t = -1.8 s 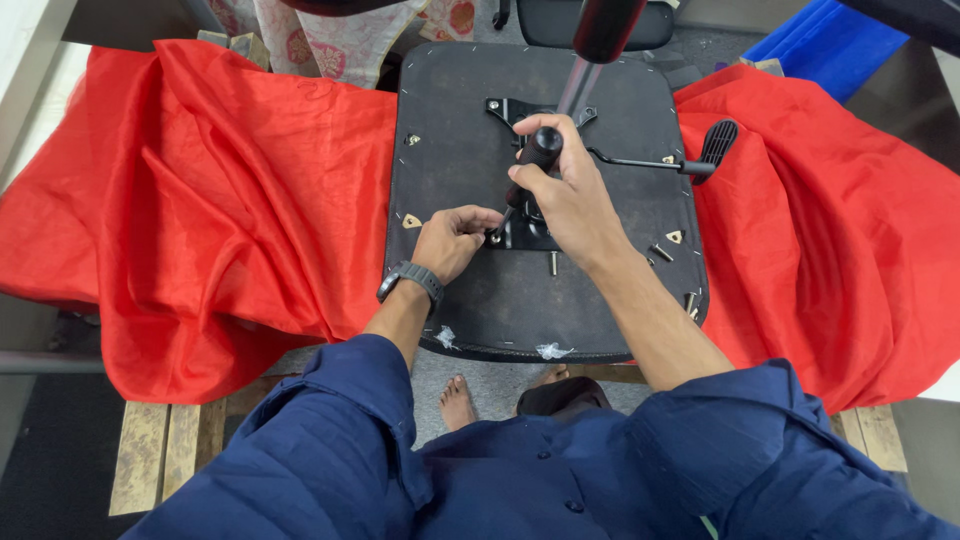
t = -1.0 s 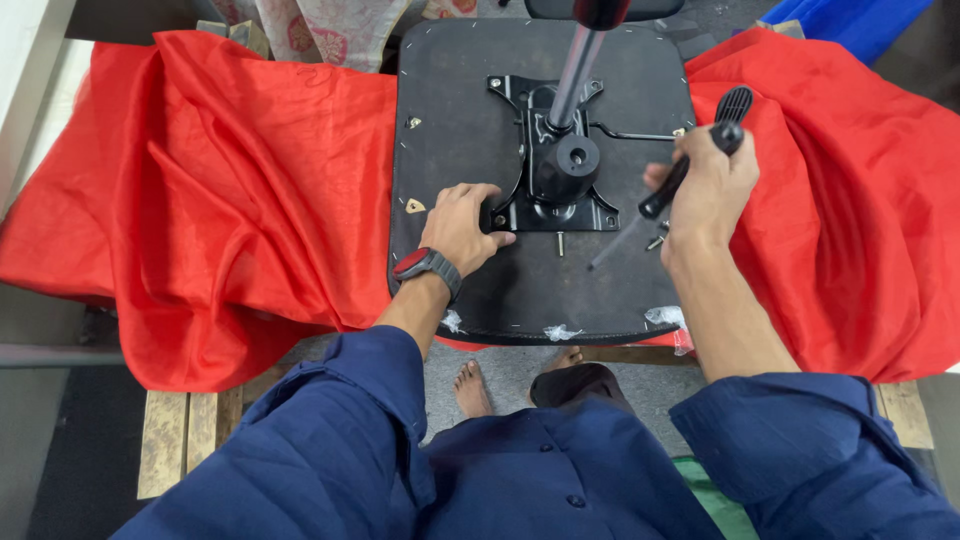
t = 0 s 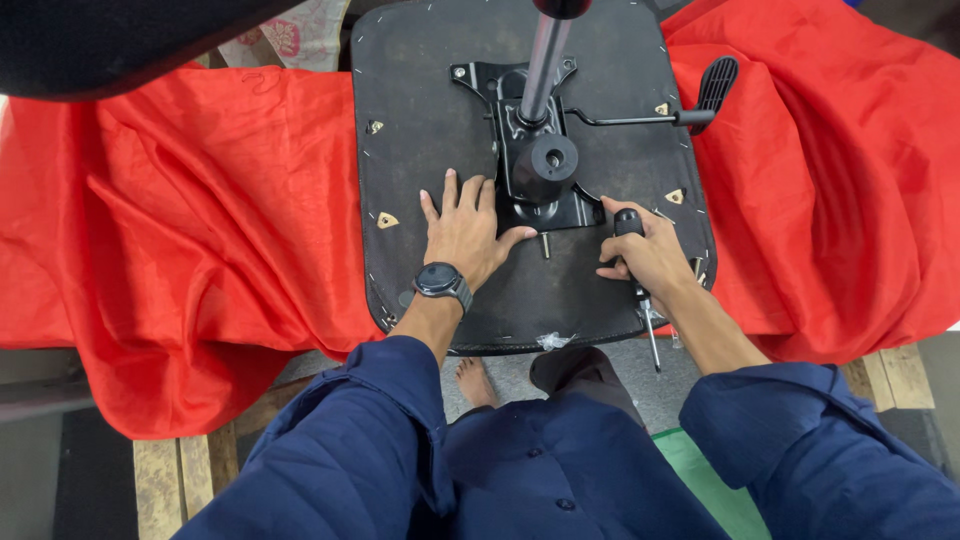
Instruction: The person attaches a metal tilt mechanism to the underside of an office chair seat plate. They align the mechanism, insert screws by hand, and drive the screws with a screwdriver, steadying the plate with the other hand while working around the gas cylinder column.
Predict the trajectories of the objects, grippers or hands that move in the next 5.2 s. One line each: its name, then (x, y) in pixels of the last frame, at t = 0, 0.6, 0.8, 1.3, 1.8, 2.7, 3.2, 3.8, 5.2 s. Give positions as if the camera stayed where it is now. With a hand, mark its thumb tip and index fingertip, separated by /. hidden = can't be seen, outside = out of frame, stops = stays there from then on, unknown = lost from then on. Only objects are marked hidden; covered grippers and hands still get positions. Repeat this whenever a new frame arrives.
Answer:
black-handled screwdriver: (639, 285) (636, 287) (635, 287) (629, 286) (633, 291) (637, 283) (635, 282) (621, 237) (684, 269)
left hand: (535, 233)/(486, 182) (530, 234)/(483, 182) (531, 233)/(484, 181) (529, 230)/(482, 179) (525, 228)/(479, 180) (526, 226)/(481, 180) (482, 182)/(463, 165) (393, 217)/(390, 216) (527, 261)/(523, 253)
right hand: (607, 255)/(604, 201) (592, 251)/(598, 205) (590, 245)/(596, 209) (592, 247)/(600, 214) (595, 261)/(599, 216) (604, 255)/(597, 202) (601, 250)/(606, 193) (648, 194)/(643, 172) (641, 226)/(657, 232)

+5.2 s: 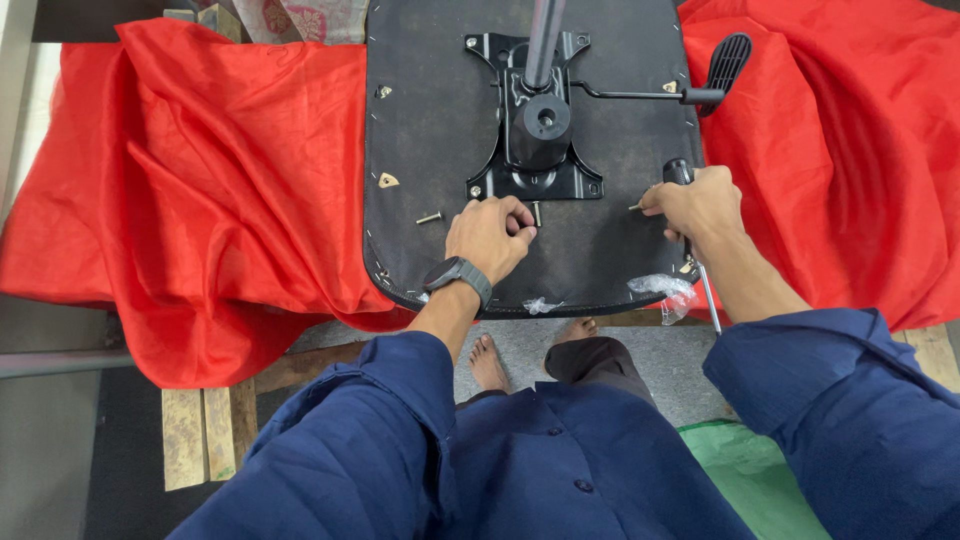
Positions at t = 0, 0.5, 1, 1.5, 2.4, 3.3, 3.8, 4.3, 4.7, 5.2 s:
black-handled screwdriver: (691, 245) (645, 233) (656, 250) (656, 237) (662, 227) (662, 223) (665, 227) (656, 174) (675, 145) (708, 161)
silver screw: (638, 207) (598, 177) (607, 188) (605, 172) (596, 184) (597, 183) (601, 183) (601, 187) (601, 187) (599, 197)
left hand: (531, 234)/(527, 226) (595, 176)/(590, 171) (599, 188)/(604, 193) (582, 187)/(590, 190) (567, 198)/(565, 198) (560, 199)/(556, 202) (561, 202)/(559, 204) (520, 173)/(529, 204) (531, 213)/(530, 245) (541, 231)/(527, 252)
right hand: (647, 200)/(664, 206) (608, 178)/(606, 176) (609, 203)/(614, 191) (615, 181)/(617, 180) (608, 184)/(605, 184) (603, 184)/(609, 186) (614, 177)/(616, 187) (675, 121)/(681, 115) (683, 118)/(729, 101) (710, 139)/(769, 128)

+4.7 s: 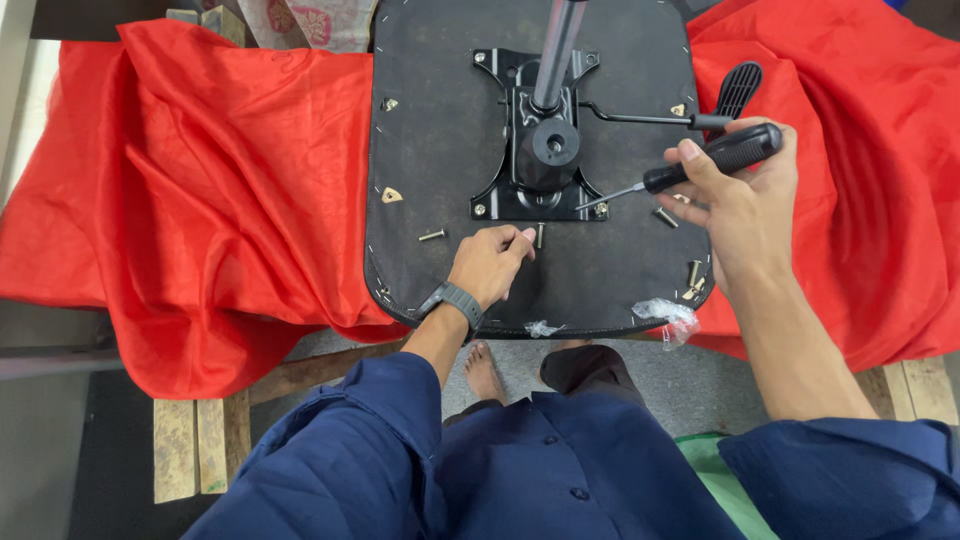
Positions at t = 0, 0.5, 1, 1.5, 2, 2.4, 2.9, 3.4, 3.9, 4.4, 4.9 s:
black-handled screwdriver: (678, 171) (710, 188) (709, 181) (695, 154) (693, 163) (696, 155) (682, 150) (686, 169) (689, 165) (698, 194) (678, 203)
left hand: (531, 231)/(529, 262) (541, 249)/(526, 269) stops
right hand: (687, 146)/(733, 130) (714, 167)/(772, 160) (704, 156)/(765, 147) (687, 105)/(741, 98) (706, 108)/(755, 120) (735, 52)/(746, 83) (694, 94)/(714, 101) (704, 83)/(729, 109) (724, 79)/(725, 105) (703, 220)/(686, 186) (679, 229)/(708, 203)

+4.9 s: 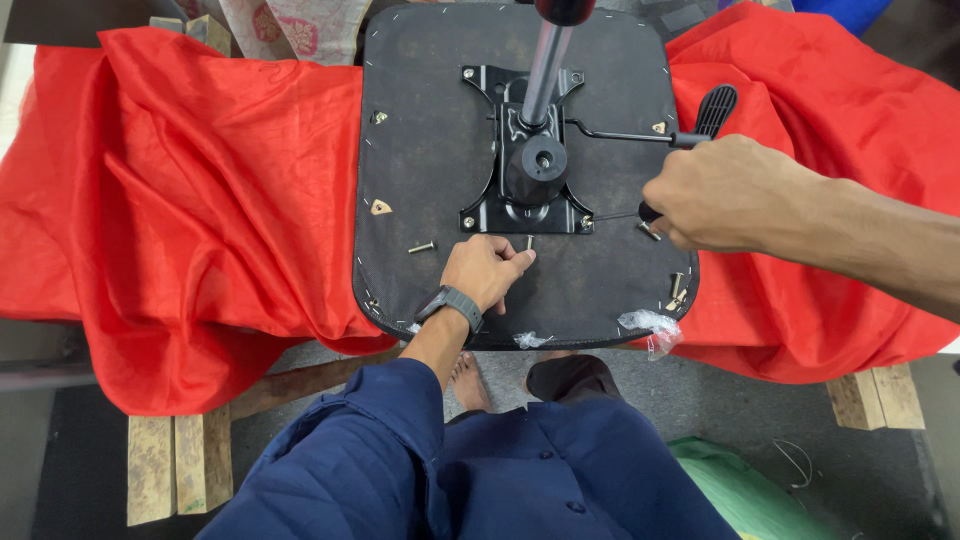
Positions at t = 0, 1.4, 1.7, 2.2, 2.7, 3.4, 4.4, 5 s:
black-handled screwdriver: (663, 207) (668, 189) (665, 165) (667, 173) (664, 179) (646, 166) (655, 170) (647, 177)
silver screw: (586, 222) (585, 225) (586, 225) (582, 223) (584, 225) (615, 211) stops
left hand: (530, 253)/(515, 275) (529, 252)/(514, 277) (530, 252)/(515, 276) (528, 251)/(514, 276) (528, 252)/(511, 279) (545, 263)/(499, 294) (543, 261)/(503, 292) (541, 257)/(503, 286)
right hand: (664, 232)/(691, 208) (712, 202)/(663, 182) (665, 166)/(684, 128) (666, 150)/(686, 146) (678, 148)/(705, 129) (609, 167)/(625, 133) (632, 155)/(643, 133) (604, 162)/(645, 153)

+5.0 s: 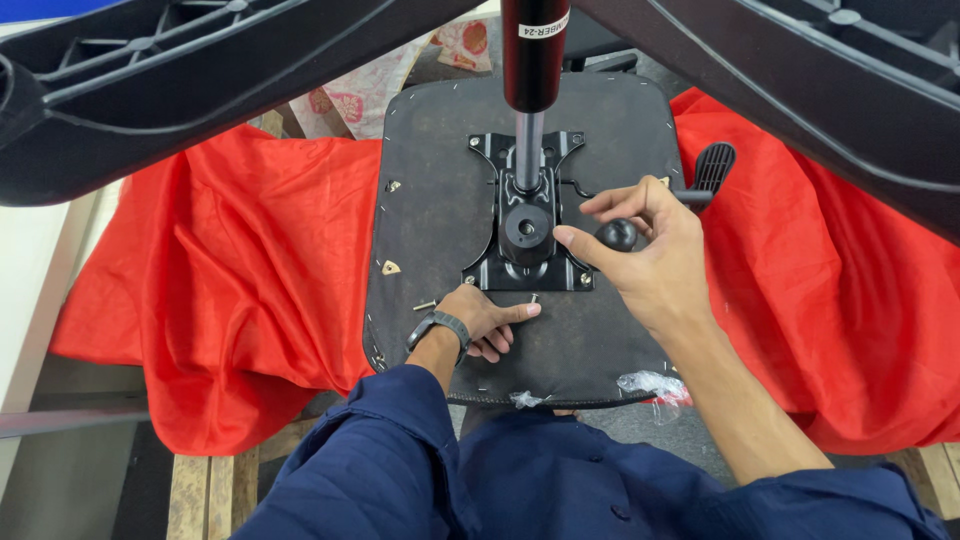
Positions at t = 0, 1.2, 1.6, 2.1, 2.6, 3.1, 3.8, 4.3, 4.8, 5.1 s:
black-handled screwdriver: (609, 247) (631, 239) (632, 244) (619, 252) (603, 241) (634, 247) (612, 233) (634, 255) (612, 242) (634, 264)
right hand: (565, 233)/(606, 224) (626, 196)/(642, 196) (618, 229)/(638, 216) (586, 221)/(614, 223) (579, 233)/(605, 214) (601, 215)/(640, 215) (587, 230)/(602, 215) (593, 230)/(631, 235) (585, 240)/(609, 225) (590, 243)/(635, 241)

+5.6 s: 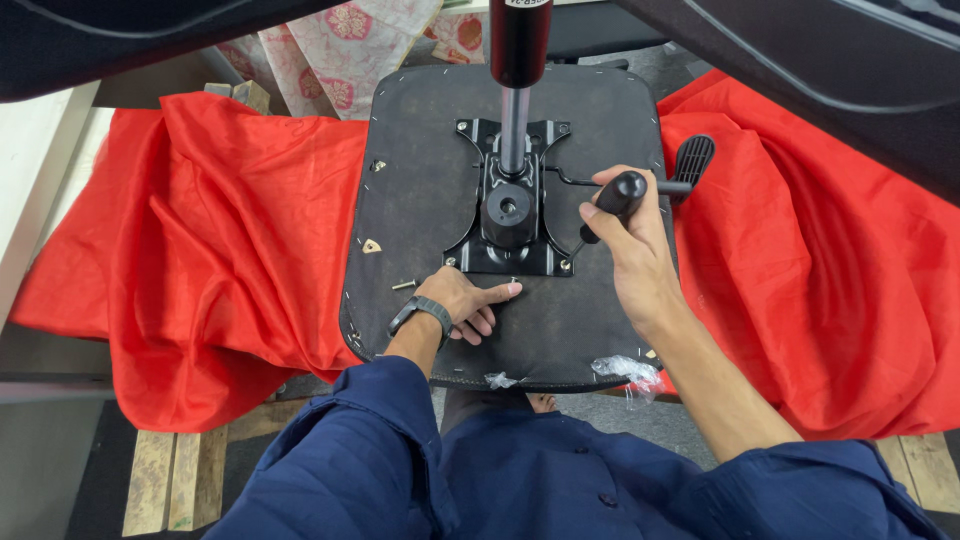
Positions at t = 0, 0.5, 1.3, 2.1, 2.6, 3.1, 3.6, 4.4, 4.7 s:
black-handled screwdriver: (603, 216) (619, 234) (595, 219) (602, 212) (618, 233) (605, 219) (607, 220) (613, 224) (599, 209)
right hand: (587, 207)/(596, 186) (575, 218)/(618, 218) (562, 222)/(590, 206) (582, 211)/(590, 188) (574, 214)/(615, 206) (568, 223)/(594, 201) (569, 213)/(600, 203) (572, 212)/(611, 198) (575, 211)/(590, 180)

